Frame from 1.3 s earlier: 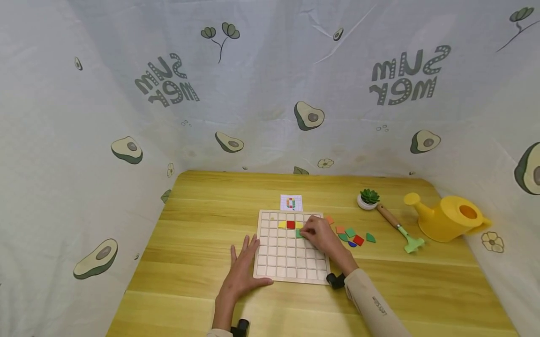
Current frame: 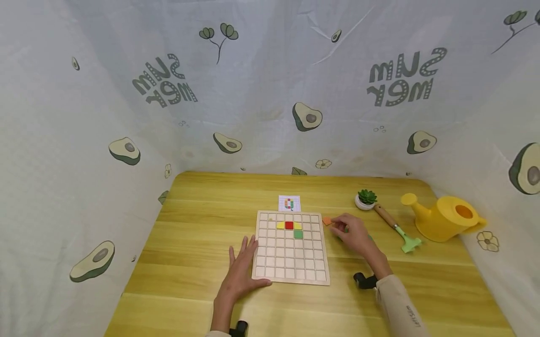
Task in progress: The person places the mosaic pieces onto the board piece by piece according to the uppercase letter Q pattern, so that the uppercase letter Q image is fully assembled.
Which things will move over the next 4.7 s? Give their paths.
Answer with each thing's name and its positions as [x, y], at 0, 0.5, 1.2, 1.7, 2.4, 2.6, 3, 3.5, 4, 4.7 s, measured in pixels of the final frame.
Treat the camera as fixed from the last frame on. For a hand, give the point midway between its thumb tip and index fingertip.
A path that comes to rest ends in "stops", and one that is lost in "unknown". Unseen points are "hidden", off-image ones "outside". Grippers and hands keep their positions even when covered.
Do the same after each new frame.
right hand: [341, 228] [361, 233] [359, 235] [359, 235] [360, 236] [361, 236] [363, 238] [364, 238] [363, 236] [357, 232]

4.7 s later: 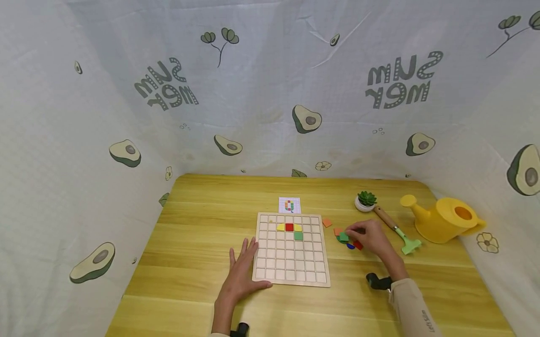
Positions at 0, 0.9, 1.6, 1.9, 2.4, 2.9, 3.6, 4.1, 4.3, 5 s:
green square tile: [343, 237] [321, 241] [305, 244] [301, 244] stops
right hand: [357, 234] [335, 237] [318, 241] [313, 242] [310, 243] [310, 247] [310, 247] [316, 244] [324, 242] [366, 240]

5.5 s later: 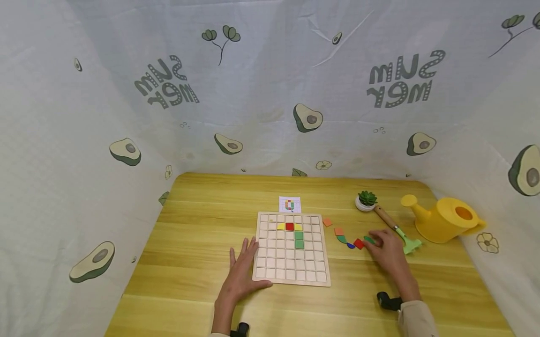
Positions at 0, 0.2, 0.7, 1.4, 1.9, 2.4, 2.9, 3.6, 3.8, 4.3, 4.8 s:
green quarter-circle tile: [370, 241] [369, 239] [369, 239] [368, 239] [370, 232] [356, 233] [351, 234] [336, 238] [331, 241] [313, 247] [303, 252]
right hand: [378, 240] [379, 241] [380, 242] [379, 242] [381, 235] [366, 236] [363, 234] [350, 239] [344, 240] [326, 248] [315, 254]

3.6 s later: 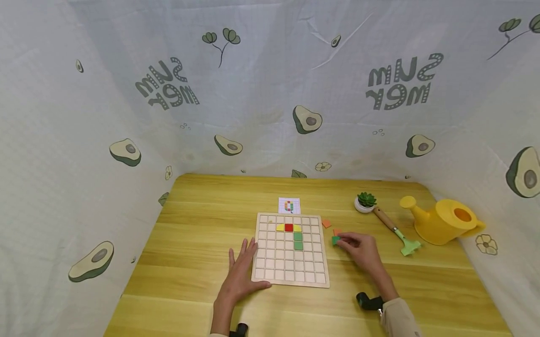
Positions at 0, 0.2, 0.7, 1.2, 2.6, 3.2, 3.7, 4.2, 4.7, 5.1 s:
green quarter-circle tile: [335, 240] [330, 242] [312, 248] [302, 253] stops
right hand: [349, 240] [343, 242] [325, 249] [314, 255] [308, 259] [309, 258] [329, 254] [355, 251] [362, 251] [360, 251]

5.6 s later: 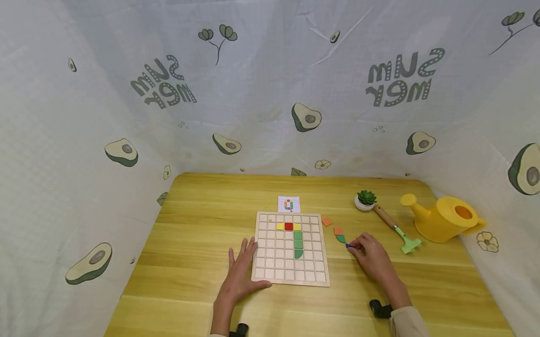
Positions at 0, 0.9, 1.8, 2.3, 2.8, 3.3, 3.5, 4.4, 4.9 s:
blue semicircle tile: [348, 245] [321, 253] [301, 264] stops
right hand: [361, 252] [333, 259] [312, 269] [309, 268] [309, 268] [314, 264] [326, 256] [369, 244] [369, 244]

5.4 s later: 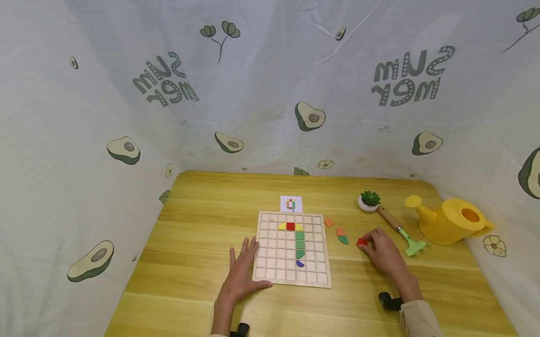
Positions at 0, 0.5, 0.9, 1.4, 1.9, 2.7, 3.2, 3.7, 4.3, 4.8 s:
red square tile: [362, 242] [363, 242] [359, 244] [337, 247] [317, 250] [293, 253] stops
right hand: [373, 246] [374, 245] [371, 243] [348, 245] [327, 248] [303, 253] [300, 254] [300, 255] [300, 253] [334, 239]

